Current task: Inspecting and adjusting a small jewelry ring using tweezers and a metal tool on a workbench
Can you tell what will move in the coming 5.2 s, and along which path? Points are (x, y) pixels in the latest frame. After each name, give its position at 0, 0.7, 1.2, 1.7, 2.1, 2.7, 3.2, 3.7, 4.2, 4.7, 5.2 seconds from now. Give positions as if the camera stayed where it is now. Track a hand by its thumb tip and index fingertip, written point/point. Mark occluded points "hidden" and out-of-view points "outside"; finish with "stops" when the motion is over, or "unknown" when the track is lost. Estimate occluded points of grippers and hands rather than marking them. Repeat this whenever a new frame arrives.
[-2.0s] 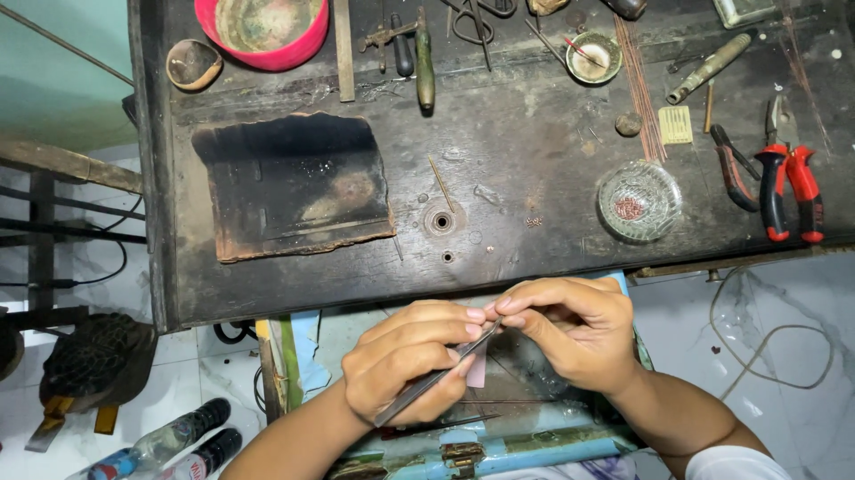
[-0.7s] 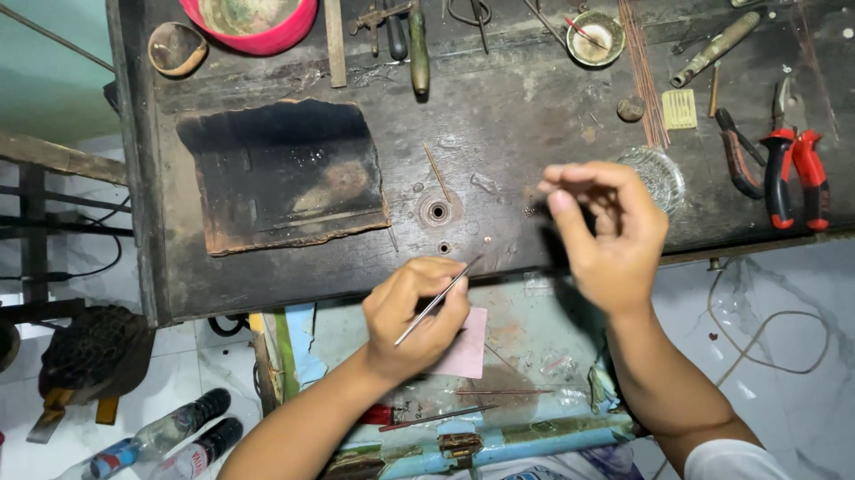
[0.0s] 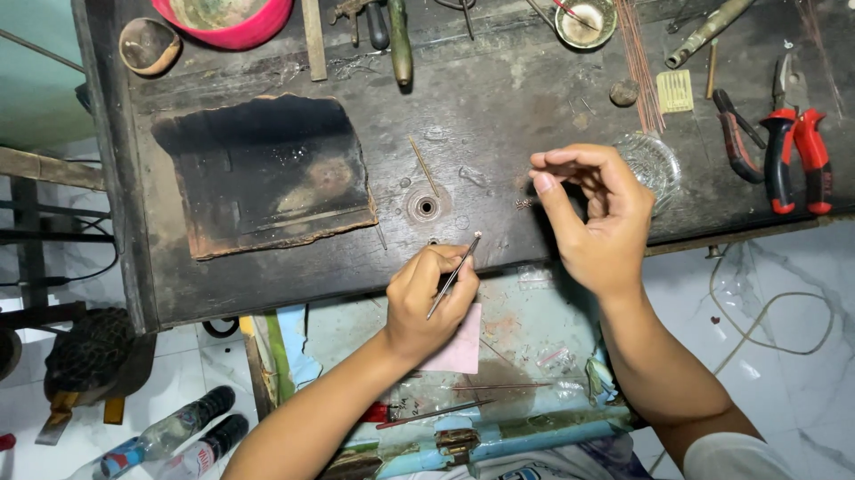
curved-tip metal tweezers: (453, 279) (451, 283) (453, 284) (451, 280) (449, 278) (450, 279) (445, 276) (415, 261) (411, 258) stops
left hand: (465, 260)/(457, 273) (463, 262)/(456, 277) (465, 261)/(459, 275) (465, 259)/(457, 273) (463, 260)/(455, 270) (463, 261)/(457, 270) (459, 259)/(452, 266) (438, 247)/(428, 250) stops
right hand: (538, 174)/(550, 160) (535, 176)/(544, 164) (534, 177)/(542, 162) (543, 168)/(551, 157) (530, 175)/(536, 162) (534, 173)/(533, 166) (535, 195)/(528, 186) (522, 208)/(518, 202) (522, 188)/(521, 186) (521, 190)/(519, 178) (480, 315)/(488, 304)

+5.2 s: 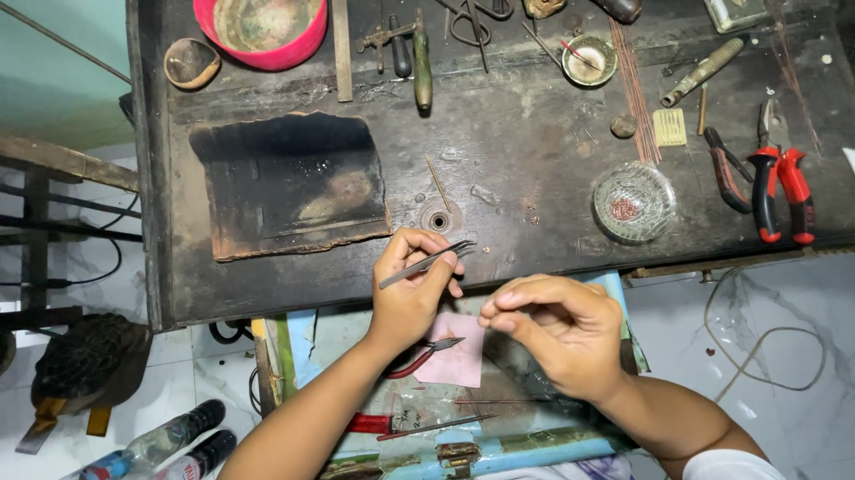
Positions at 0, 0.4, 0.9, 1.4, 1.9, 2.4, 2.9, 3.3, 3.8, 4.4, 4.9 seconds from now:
curved-tip metal tweezers: (425, 264) (427, 265) (428, 265) (429, 265) (429, 264) (428, 264) (429, 264) (429, 264) (429, 265) (402, 285) (448, 397)
left hand: (451, 255)/(439, 256) (453, 256)/(439, 258) (455, 256)/(440, 258) (455, 256)/(440, 258) (454, 258)/(439, 258) (455, 258)/(441, 258) (455, 257)/(440, 258) (454, 258)/(441, 257) (455, 257)/(440, 258) (429, 268)/(420, 271) (474, 386)/(462, 386)
right hand: (492, 317)/(501, 307) (505, 328)/(515, 299) (508, 331)/(501, 322) (499, 342)/(508, 331) (510, 342)/(521, 317) (513, 335)/(514, 316) (516, 334)/(508, 322) (513, 340)/(511, 328) (515, 339)/(514, 315) (520, 332)/(514, 307) (514, 331)/(512, 307)

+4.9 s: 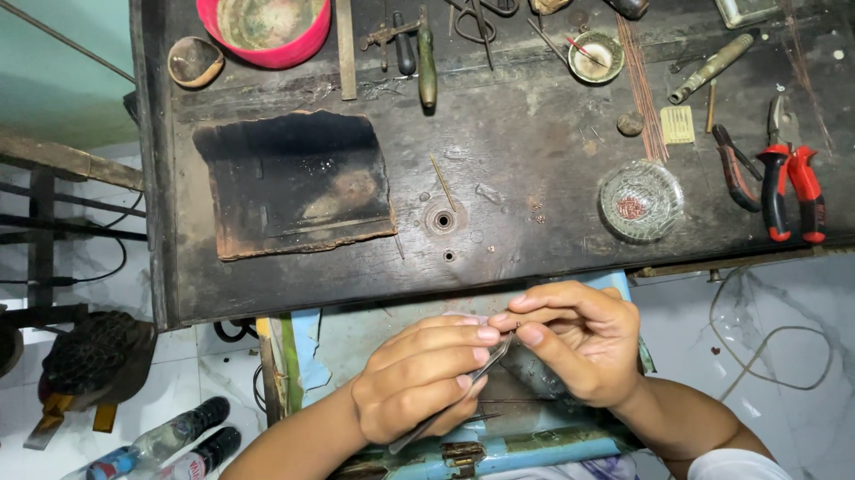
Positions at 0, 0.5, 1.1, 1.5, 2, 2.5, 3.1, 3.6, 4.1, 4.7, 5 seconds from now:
curved-tip metal tweezers: (454, 396) (453, 386) (451, 277) (457, 276) (460, 276) (456, 278) (463, 281) (461, 280) (459, 277) (432, 264) (429, 261)
left hand: (481, 385)/(468, 385) (482, 372)/(469, 371) (470, 266)/(464, 268) (473, 265)/(470, 267) (476, 265)/(472, 268) (473, 265)/(469, 267) (481, 268)/(477, 271) (479, 265)/(475, 268) (475, 265)/(472, 269) (452, 255)/(445, 255) (453, 255)/(445, 253)
right hand: (520, 330)/(518, 306) (514, 326)/(512, 306) (594, 184)/(578, 170) (603, 178)/(585, 165) (597, 180)/(579, 165) (561, 186)/(555, 171) (548, 204)/(535, 198) (547, 206)/(537, 199) (553, 205)/(542, 198) (549, 204)/(545, 200) (552, 194)/(550, 192)

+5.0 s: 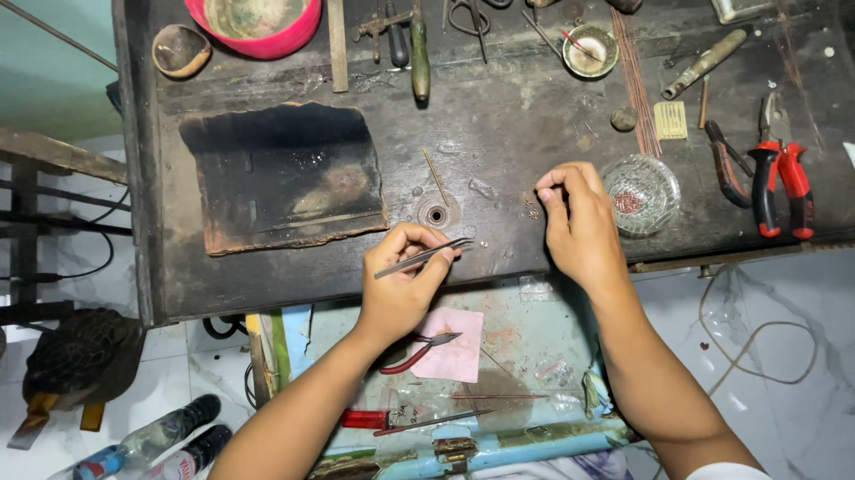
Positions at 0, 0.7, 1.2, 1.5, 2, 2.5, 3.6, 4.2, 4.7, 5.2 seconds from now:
curved-tip metal tweezers: (422, 257) (412, 248) (414, 248) (414, 248) (415, 248) (413, 249) (439, 388) (413, 348) (410, 346) (417, 288)
left hand: (446, 251)/(438, 249) (441, 243)/(429, 244) (440, 244)/(429, 244) (440, 243)/(429, 243) (441, 243)/(433, 244) (442, 243)/(431, 243) (469, 371)/(458, 372) (446, 343)/(430, 338) (444, 339)/(430, 332) (452, 272)/(435, 277)
right hand: (546, 190)/(544, 188) (499, 316)/(488, 315) (508, 342)/(512, 315) (511, 338)/(514, 310) (514, 337)/(512, 314) (514, 338)/(515, 314) (505, 327)/(515, 307) (495, 326)/(501, 318) (494, 325)/(502, 319) (542, 226)/(548, 212)

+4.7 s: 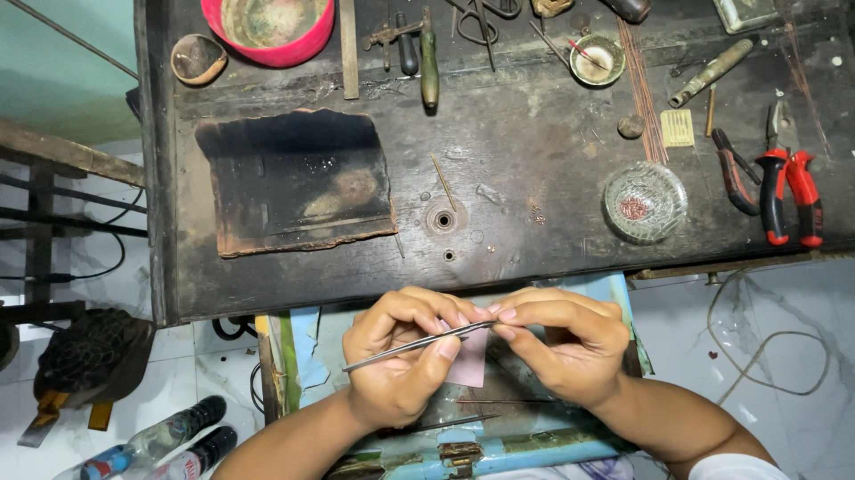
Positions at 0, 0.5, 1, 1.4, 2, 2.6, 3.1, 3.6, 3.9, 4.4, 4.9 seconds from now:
curved-tip metal tweezers: (418, 345) (424, 290) (453, 272) (454, 271) (455, 271) (456, 273) (461, 276) stops
left hand: (451, 339)/(438, 332) (459, 274)/(442, 280) (466, 257)/(461, 262) (468, 257)/(463, 262) (468, 256)/(463, 262) (470, 258)/(465, 263) (473, 260)/(469, 267) stops
right hand: (500, 326)/(508, 321) (548, 230)/(554, 216) (507, 257)/(516, 253) stops

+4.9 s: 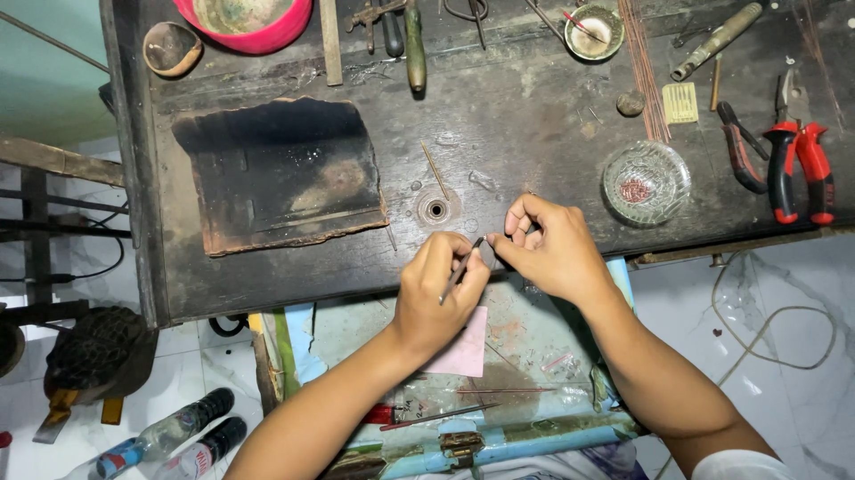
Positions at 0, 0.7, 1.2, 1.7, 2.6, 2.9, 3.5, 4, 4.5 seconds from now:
curved-tip metal tweezers: (460, 271) (467, 279) (440, 292) (472, 298) (514, 288) (516, 292) (513, 296) (514, 302) (519, 289)
small copper jewelry ring: (485, 237) (484, 237) (503, 238) (503, 238) (503, 238) (533, 243) (536, 244) (536, 244) hidden
left hand: (469, 252)/(465, 260) (477, 257)/(474, 263) (453, 265)/(446, 270) (475, 316)/(485, 310) (514, 309)/(527, 304) (513, 308)/(528, 308) (513, 317)/(525, 313) (512, 323)/(526, 327) (516, 308)/(529, 311)
right hand: (498, 242)/(510, 236) (497, 240)/(510, 233) (502, 237)/(512, 227) (515, 236)/(508, 223) (561, 278)/(579, 230) (556, 275)/(575, 230) (565, 270)/(574, 238) (557, 277)/(566, 234) (556, 277)/(568, 227)

